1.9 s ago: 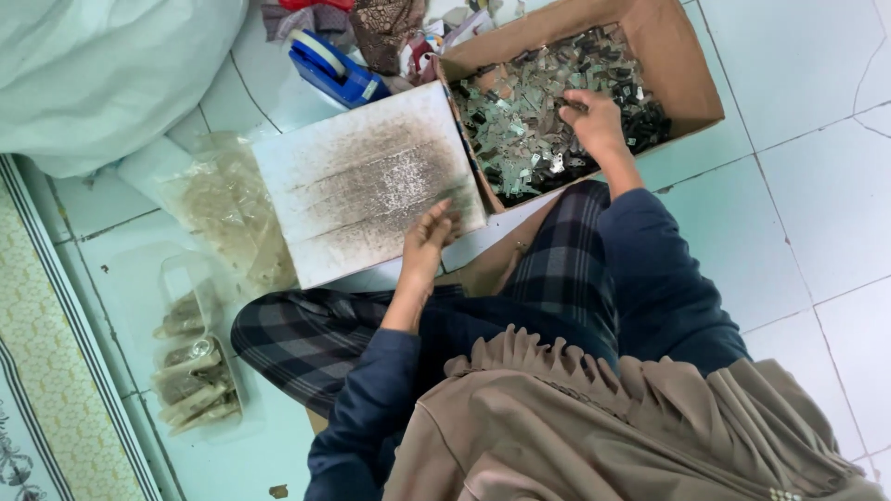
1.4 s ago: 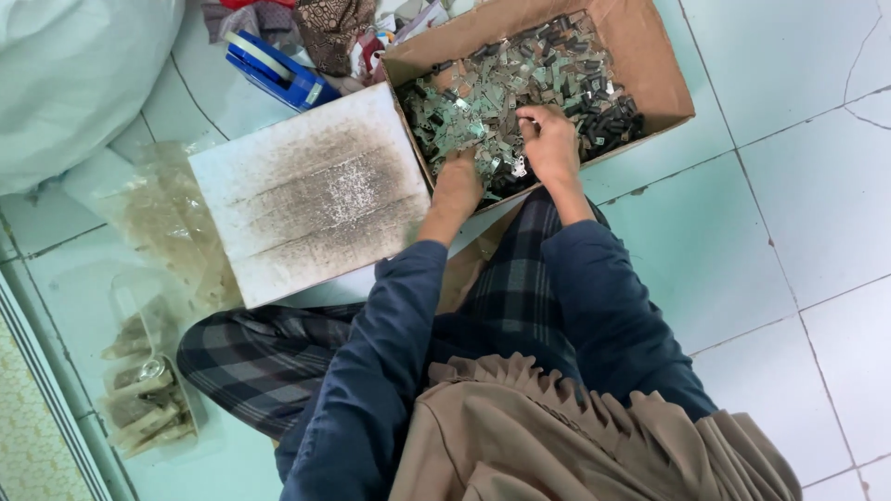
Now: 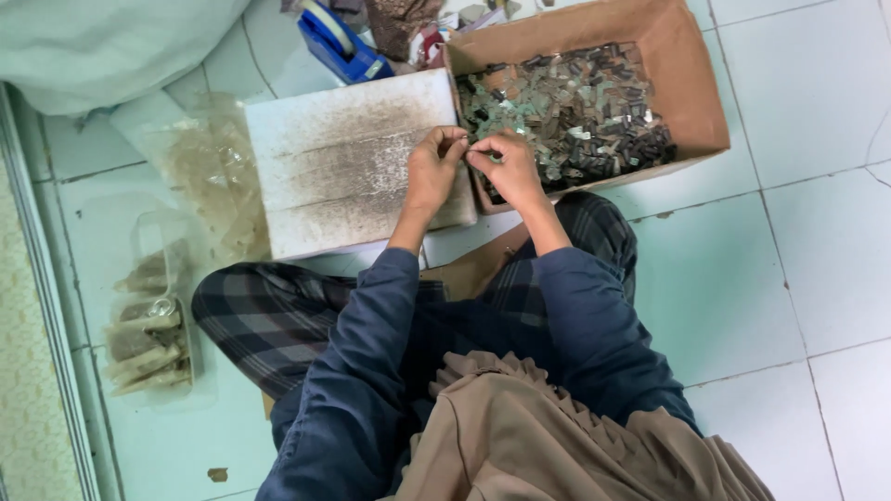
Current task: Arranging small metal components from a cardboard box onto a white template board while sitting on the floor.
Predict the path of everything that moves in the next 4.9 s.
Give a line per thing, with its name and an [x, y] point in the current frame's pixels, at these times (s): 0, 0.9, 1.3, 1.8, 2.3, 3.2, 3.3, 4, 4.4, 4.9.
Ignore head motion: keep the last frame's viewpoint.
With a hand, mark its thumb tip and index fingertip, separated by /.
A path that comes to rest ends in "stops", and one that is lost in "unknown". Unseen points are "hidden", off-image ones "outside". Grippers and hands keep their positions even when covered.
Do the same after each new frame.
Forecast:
curved flat metal piece: [466, 147] [344, 157] stops
curved flat metal piece: hidden hidden hidden hidden [511, 134] [357, 154] stops
left hand: [463, 141]/[464, 134] [439, 133]/[455, 109] [491, 156]/[487, 147] [486, 160]/[490, 168] [505, 143]/[506, 141] [342, 185]/[348, 167] [350, 184]/[353, 166] [496, 181]/[500, 181] [490, 179]/[497, 180] [495, 170]/[504, 167]
right hand: [469, 154]/[470, 146] [467, 117]/[470, 117] [512, 151]/[509, 129] [522, 149]/[516, 150] [521, 134]/[512, 124] [360, 144]/[368, 139] [365, 138]/[374, 134] [526, 169]/[523, 162] [525, 172]/[525, 172] [520, 146]/[513, 140]

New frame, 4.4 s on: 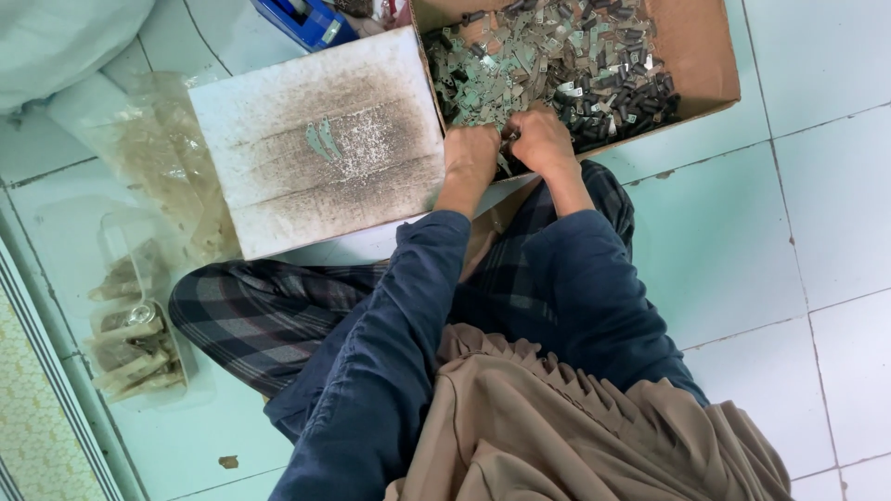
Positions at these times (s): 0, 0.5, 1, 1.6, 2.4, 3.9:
curved flat metal piece: hidden [499, 119] [413, 132] [337, 128] [343, 132] [343, 132]
left hand: [478, 151]/[485, 151] [482, 141]/[491, 137] [400, 151]/[392, 127] [354, 168]/[351, 146] [482, 150]/[486, 152] [348, 155]/[353, 135]
right hand: [515, 141]/[515, 140] [507, 115]/[499, 109] [417, 121]/[409, 112] [333, 124]/[326, 112] [521, 153]/[520, 153] [365, 126]/[365, 114]

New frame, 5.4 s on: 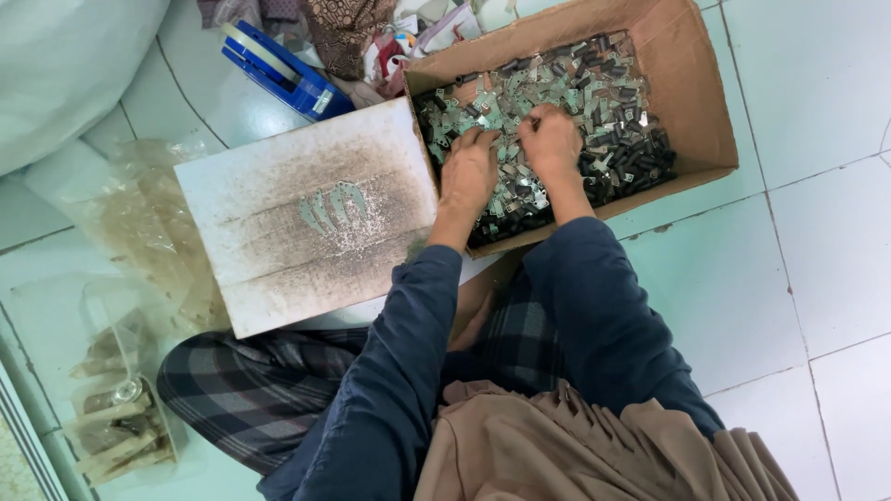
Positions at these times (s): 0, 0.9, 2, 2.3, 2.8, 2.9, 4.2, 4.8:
curved flat metal piece: hidden [528, 194] [404, 193] [370, 192] stops
curved flat metal piece: hidden hidden hidden hidden hidden hidden [363, 229] [320, 259]
left hand: [495, 150]/[498, 136] [498, 203]/[506, 184] [436, 178]/[443, 167] [511, 127]/[514, 116] [511, 118]/[520, 98] [511, 122]/[521, 108] [359, 259]/[351, 237] [334, 285]/[328, 272]
right hand: [526, 122]/[530, 122] [547, 212]/[543, 211] [491, 158]/[491, 154] [569, 111]/[566, 107] [543, 120]/[547, 102] [543, 121]/[547, 108] [360, 221]/[357, 207] [322, 257]/[323, 246]

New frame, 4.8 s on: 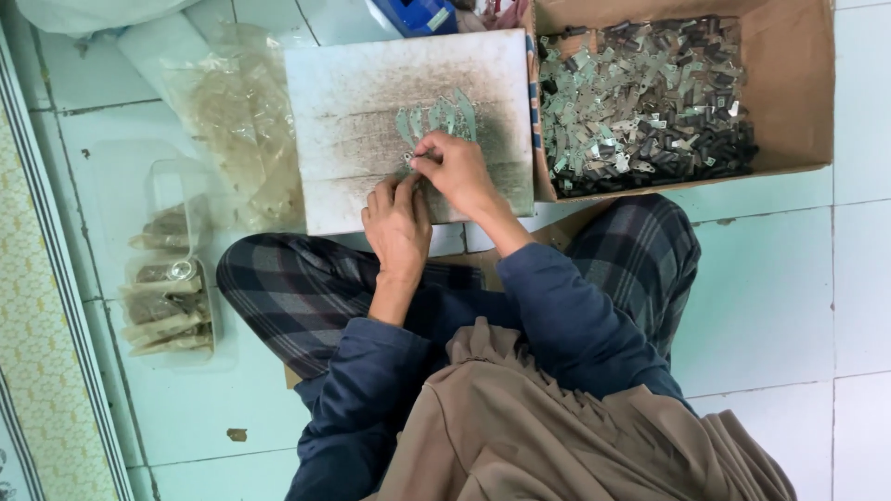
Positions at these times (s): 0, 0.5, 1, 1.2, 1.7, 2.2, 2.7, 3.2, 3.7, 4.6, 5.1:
curved flat metal piece: hidden hidden hidden [616, 90] [604, 105] [462, 162] [429, 164] stops
curved flat metal piece: hidden hidden hidden hidden hidden hidden hidden hidden [618, 102] [559, 141] [444, 167]
left hand: [416, 191]/[415, 176] [580, 120]/[608, 96] [580, 119]/[582, 99] [587, 107]/[588, 85] [592, 105]/[598, 96] [458, 178]/[455, 161] [431, 194]/[429, 182] [610, 141]/[612, 131] [586, 148]/[588, 133] [548, 161]/[559, 140] [438, 196]/[436, 189]
right hand: [409, 163]/[412, 152] [639, 83]/[636, 79] [613, 90]/[619, 75] [609, 95]/[619, 92] [604, 110]/[607, 106] [460, 156]/[458, 145] [424, 163]/[422, 145] [635, 105]/[638, 109] [617, 115]/[625, 103] [569, 142]/[559, 136] [442, 173]/[441, 157]

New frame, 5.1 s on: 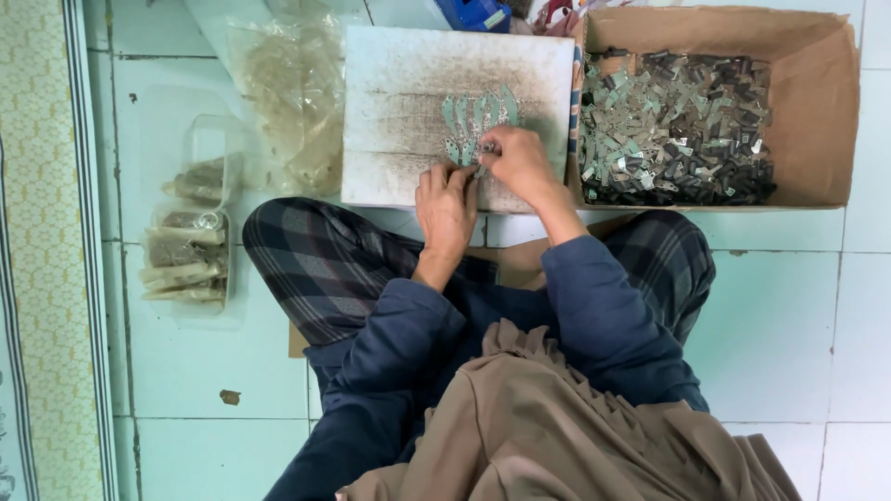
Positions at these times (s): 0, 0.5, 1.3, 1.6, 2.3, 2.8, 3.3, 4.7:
curved flat metal piece: [483, 153] [505, 153] stops
curved flat metal piece: hidden hidden [673, 86] [685, 103] [547, 137] [509, 149] [527, 157] [527, 157]
left hand: [473, 180]/[473, 172] [569, 144]/[576, 132] [627, 146]/[634, 142] [639, 132]/[649, 112] [533, 170]/[538, 141] [497, 181]/[504, 167] [638, 164]/[658, 146] [632, 139]/[630, 141]
right hand: [478, 161]/[479, 146] [574, 113]/[579, 105] [673, 107]/[676, 100] [675, 98]/[678, 97] [538, 152]/[537, 132] [505, 147]/[505, 127] [691, 128]/[695, 126] [670, 139]/[660, 134]

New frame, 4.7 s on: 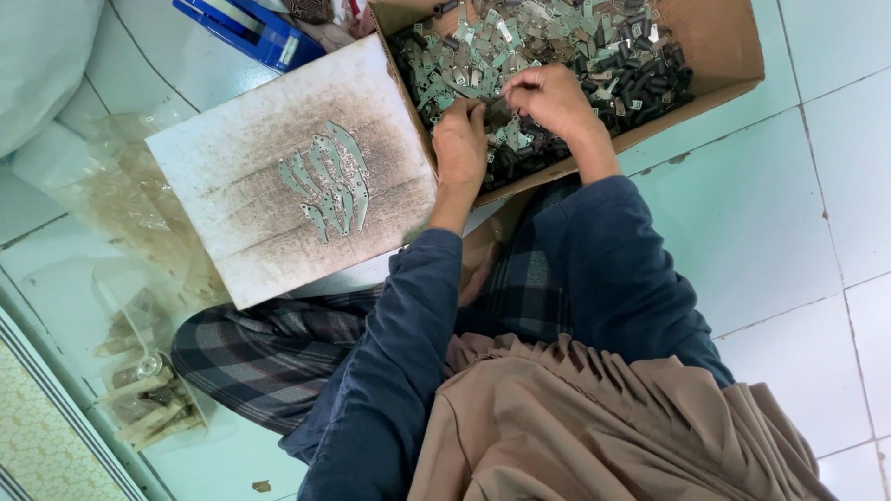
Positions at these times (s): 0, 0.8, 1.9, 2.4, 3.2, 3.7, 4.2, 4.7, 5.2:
curved flat metal piece: hidden hidden hidden [494, 71] [372, 212] [365, 216] [359, 219] stops
small clear plastic bag: hidden hidden hidden hidden hidden hidden [204, 288] [195, 268] [140, 287]
left hand: [479, 108]/[480, 108] [497, 150]/[499, 145] [508, 150]/[503, 156] [517, 146]/[517, 141] [368, 243]/[371, 227] [334, 253]/[337, 238] [212, 310]/[199, 294] [188, 281]/[192, 276] [148, 289]/[118, 287]
right hand: [509, 97]/[498, 95] [527, 97]/[518, 97] [478, 104]/[459, 67] [488, 70]/[484, 59] [377, 216]/[363, 216] [345, 227]/[324, 230] [219, 277]/[214, 273] [199, 239]/[183, 242] [150, 273]/[145, 273]

